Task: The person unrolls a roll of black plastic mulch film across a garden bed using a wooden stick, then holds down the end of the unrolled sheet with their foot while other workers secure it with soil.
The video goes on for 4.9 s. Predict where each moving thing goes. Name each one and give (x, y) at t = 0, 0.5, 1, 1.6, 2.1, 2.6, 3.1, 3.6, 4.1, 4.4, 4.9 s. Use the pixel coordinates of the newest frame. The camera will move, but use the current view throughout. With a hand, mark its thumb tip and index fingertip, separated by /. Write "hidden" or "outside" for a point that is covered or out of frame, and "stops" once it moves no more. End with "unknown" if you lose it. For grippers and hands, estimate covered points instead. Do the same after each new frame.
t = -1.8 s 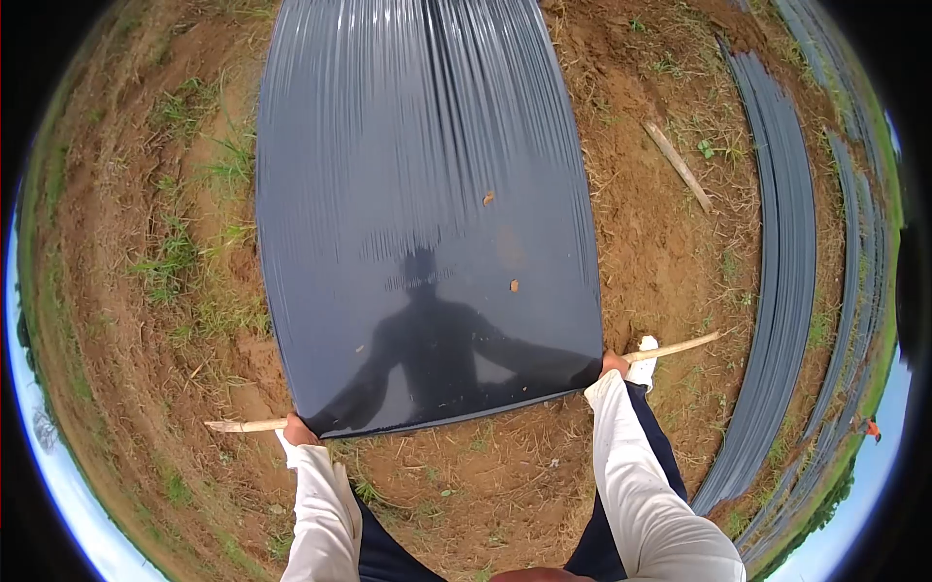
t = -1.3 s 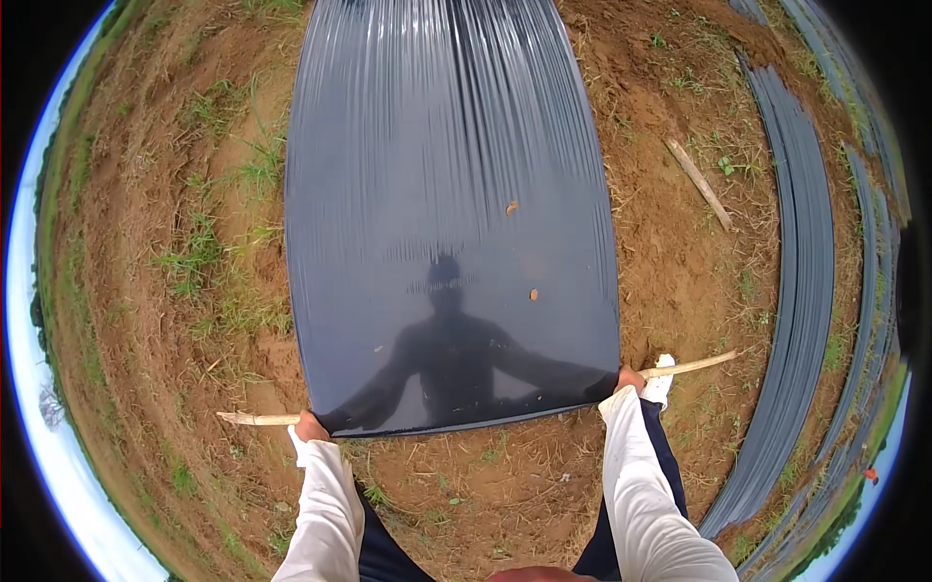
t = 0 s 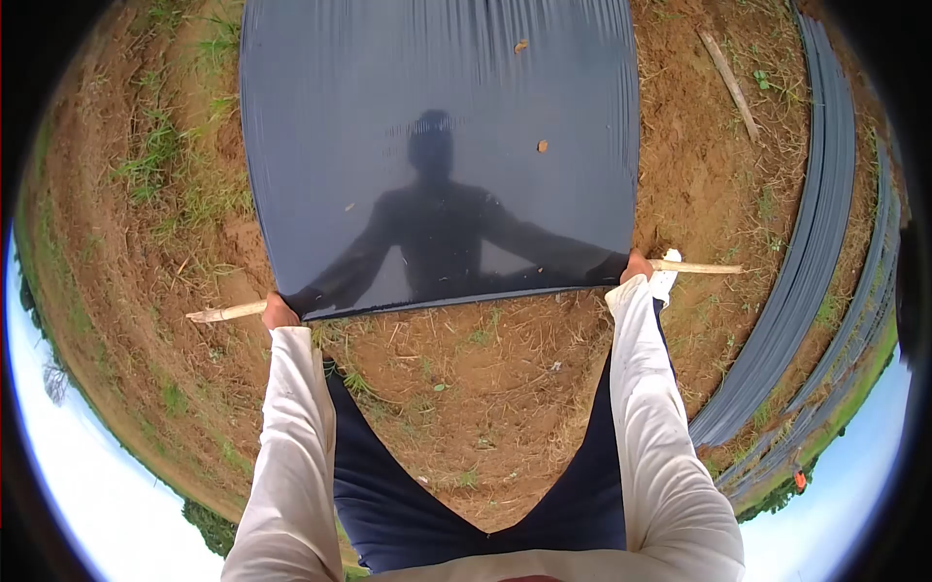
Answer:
black plastic mulch roll on wooden stick: (459, 295) (454, 299) (457, 297) (458, 295) (458, 292) (457, 293) (454, 293) (453, 289) (452, 288) (455, 274) (535, 445)
left hand: (270, 291)/(282, 294) (271, 288)/(276, 294) (270, 288)/(278, 295) (272, 293)/(282, 295) (274, 296)/(278, 303) (272, 298)/(278, 304) (269, 295)/(279, 304) (266, 297)/(276, 305) (274, 288)/(277, 299) (266, 278)/(274, 274) (191, 393)/(197, 371)
right hand: (627, 254)/(627, 255) (633, 247)/(631, 251) (630, 244)/(627, 251) (634, 248)/(626, 256) (630, 250)/(630, 259) (630, 249)/(629, 257) (625, 250)/(628, 255) (626, 248)/(627, 253) (627, 248)/(628, 254) (651, 242)/(648, 237) (792, 373)/(782, 369)

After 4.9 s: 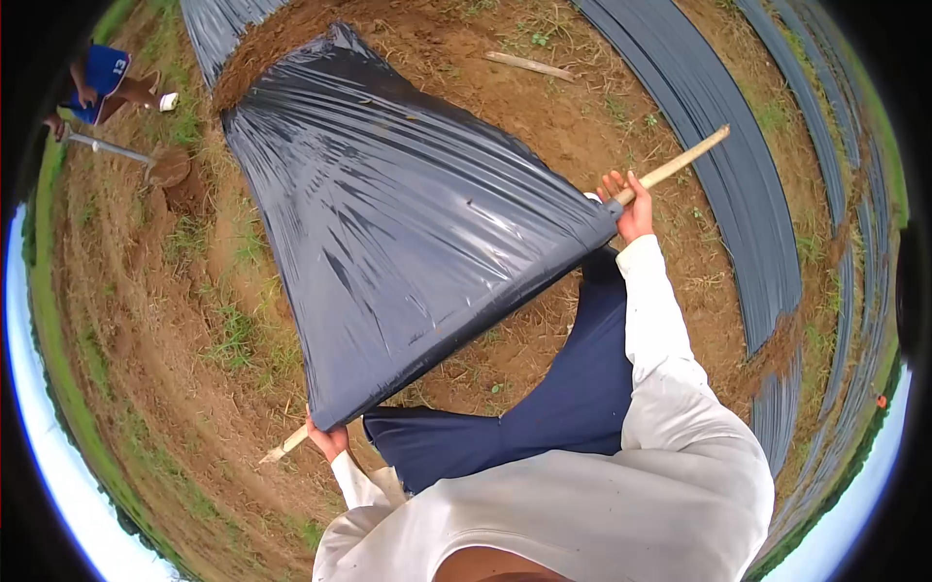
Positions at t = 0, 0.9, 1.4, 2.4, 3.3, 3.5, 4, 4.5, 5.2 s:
black plastic mulch roll on wooden stick: (473, 320) (809, 343) (764, 458) (798, 493) (752, 559) (745, 561) (750, 562) (740, 573) (726, 578)
left hand: (311, 417)/(313, 404) (583, 526)/(569, 510) (657, 573)/(655, 567) (725, 572)/(726, 570) outside outside outside outside outside

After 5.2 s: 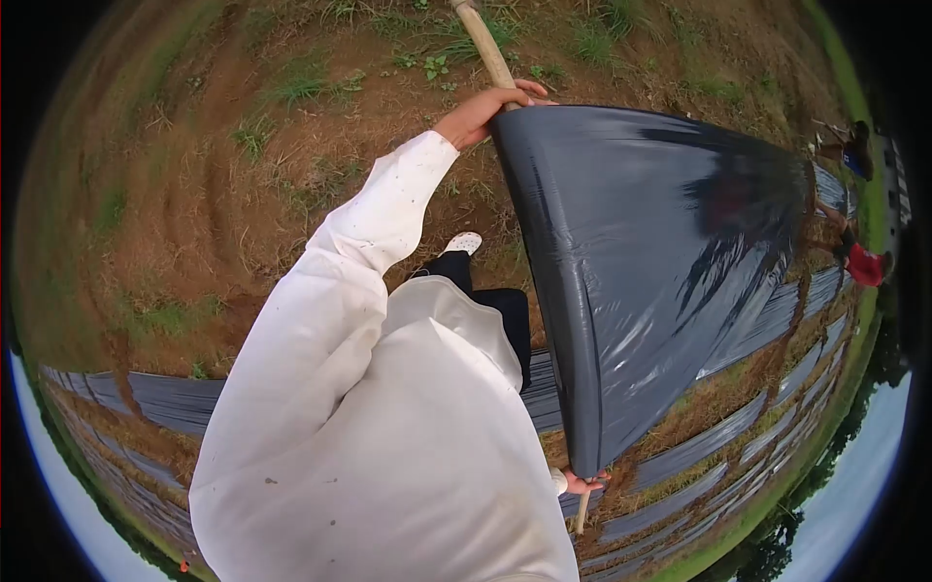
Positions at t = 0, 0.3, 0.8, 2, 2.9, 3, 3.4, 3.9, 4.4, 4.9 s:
black plastic mulch roll on wooden stick: (561, 284) (487, 322) (357, 402) (184, 398) (129, 313) (122, 291) (95, 253) (93, 265) (101, 289) (97, 289)
left hand: (529, 102)/(541, 99) (428, 157)/(442, 148) (274, 283)/(278, 278) (123, 268)/(125, 265) (101, 218)/(100, 217) (98, 199)/(97, 198) (79, 155)/(79, 153) (80, 142)/(80, 142) (81, 151)/(85, 152) (89, 134)/(100, 132)
right hand: (601, 486)/(609, 477) (560, 499)/(560, 491) (467, 539)/(465, 532) (282, 507)/(280, 501) (199, 448)/(205, 441) (187, 436)/(193, 429) (154, 416)/(161, 410) (156, 417)/(163, 410) (169, 419)/(175, 412) (138, 420)/(143, 419)

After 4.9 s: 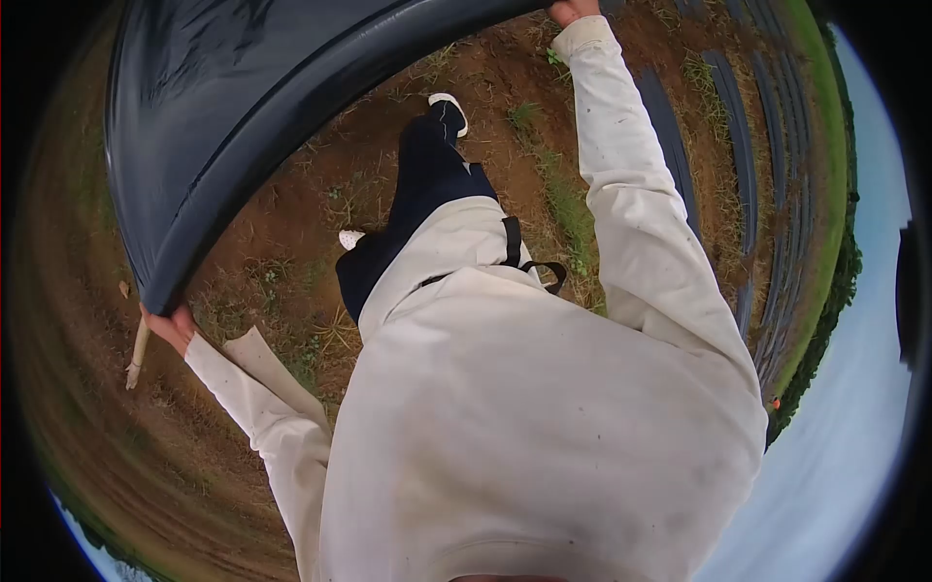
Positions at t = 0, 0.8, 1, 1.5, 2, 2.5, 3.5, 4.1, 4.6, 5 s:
black plastic mulch roll on wooden stick: (303, 105) (443, 30) outside (525, 106) (469, 156) (459, 159) (486, 188) (515, 243) (514, 237) (514, 233)
left hand: (144, 297)/(151, 278) (155, 281)/(163, 257) (203, 208)/(214, 188) (331, 218)/(332, 211) (347, 229)/(349, 225) (343, 230)/(345, 228) (364, 260)/(365, 254) (415, 313)/(415, 309) (418, 303)/(419, 304) (424, 294)/(419, 295)
right hand: outside outside outside (633, 35)/(638, 34) (562, 76)/(559, 77) (545, 86)/(545, 88) (581, 116)/(580, 116) (586, 168)/(588, 169) (582, 164)/(586, 168) (579, 155)/(578, 159)

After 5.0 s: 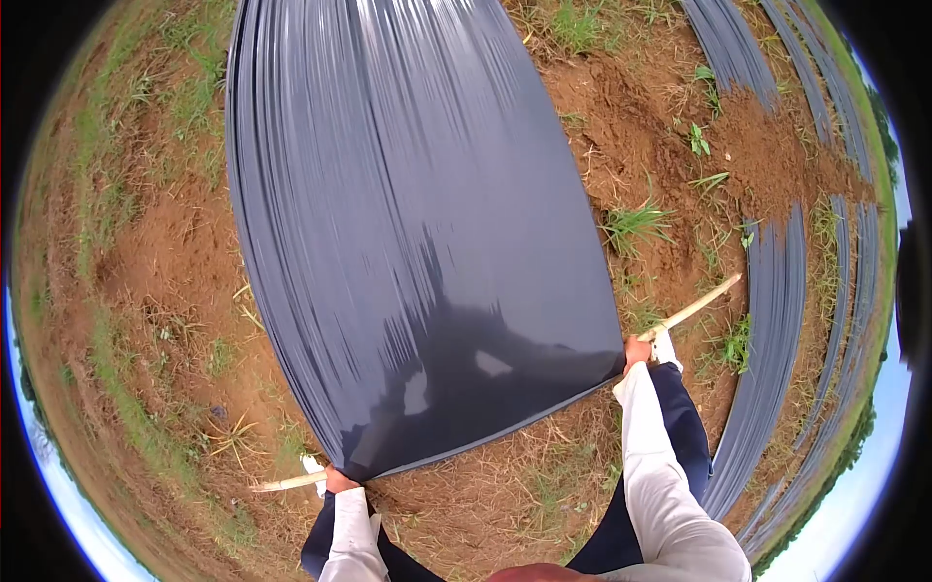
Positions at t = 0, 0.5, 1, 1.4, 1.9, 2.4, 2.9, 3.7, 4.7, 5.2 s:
black plastic mulch roll on wooden stick: (492, 434) (499, 424) (495, 415) (486, 413) (509, 510) (494, 495) (493, 493) (495, 499) (507, 505) (514, 500)
left hand: (339, 461)/(335, 456) (330, 451)/(333, 446) (317, 444)/(324, 436) (305, 443)/(308, 434) (365, 530)/(371, 520) (369, 519)/(366, 518) (363, 518)/(364, 518) (356, 515)/(361, 512) (379, 524)/(373, 527) (371, 520)/(369, 514)
right hand: (631, 335)/(627, 340) (629, 337)/(627, 341) (626, 331)/(627, 336) (642, 328)/(640, 333) (625, 441)/(626, 440) (622, 428)/(628, 426) (606, 438)/(610, 436) (622, 434)/(628, 431) stops

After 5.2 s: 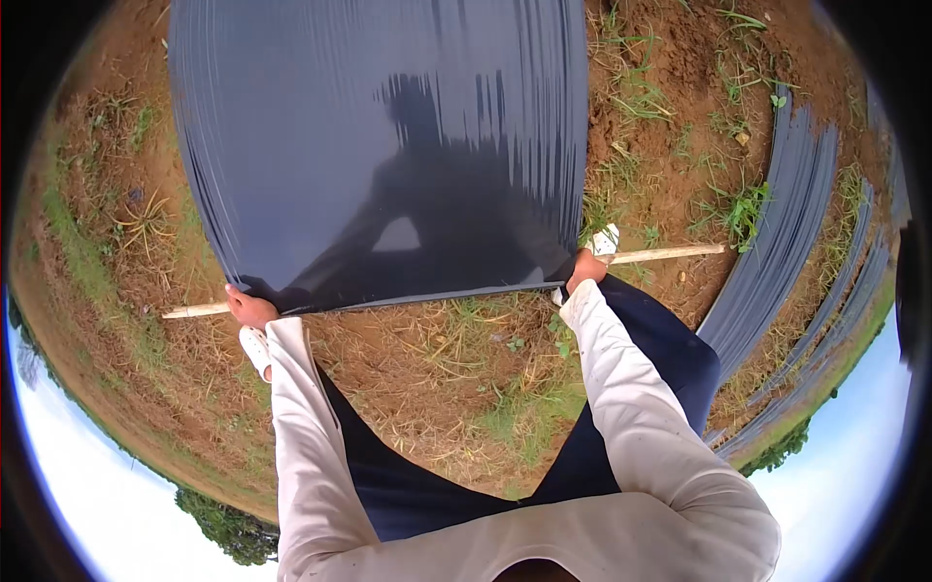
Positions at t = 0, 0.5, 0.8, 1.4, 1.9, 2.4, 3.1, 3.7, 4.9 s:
black plastic mulch roll on wooden stick: (422, 297) (425, 288) (405, 290) (398, 296) (398, 296) (398, 296) (398, 296) (398, 296) hidden
left hand: (228, 287)/(235, 284) (225, 280)/(232, 284) (219, 249)/(210, 273) unknown
right hand: (584, 246)/(592, 246) (585, 245)/(591, 249) (588, 252)/(607, 269) (623, 493)/(641, 453) (758, 439)/(757, 435) unknown

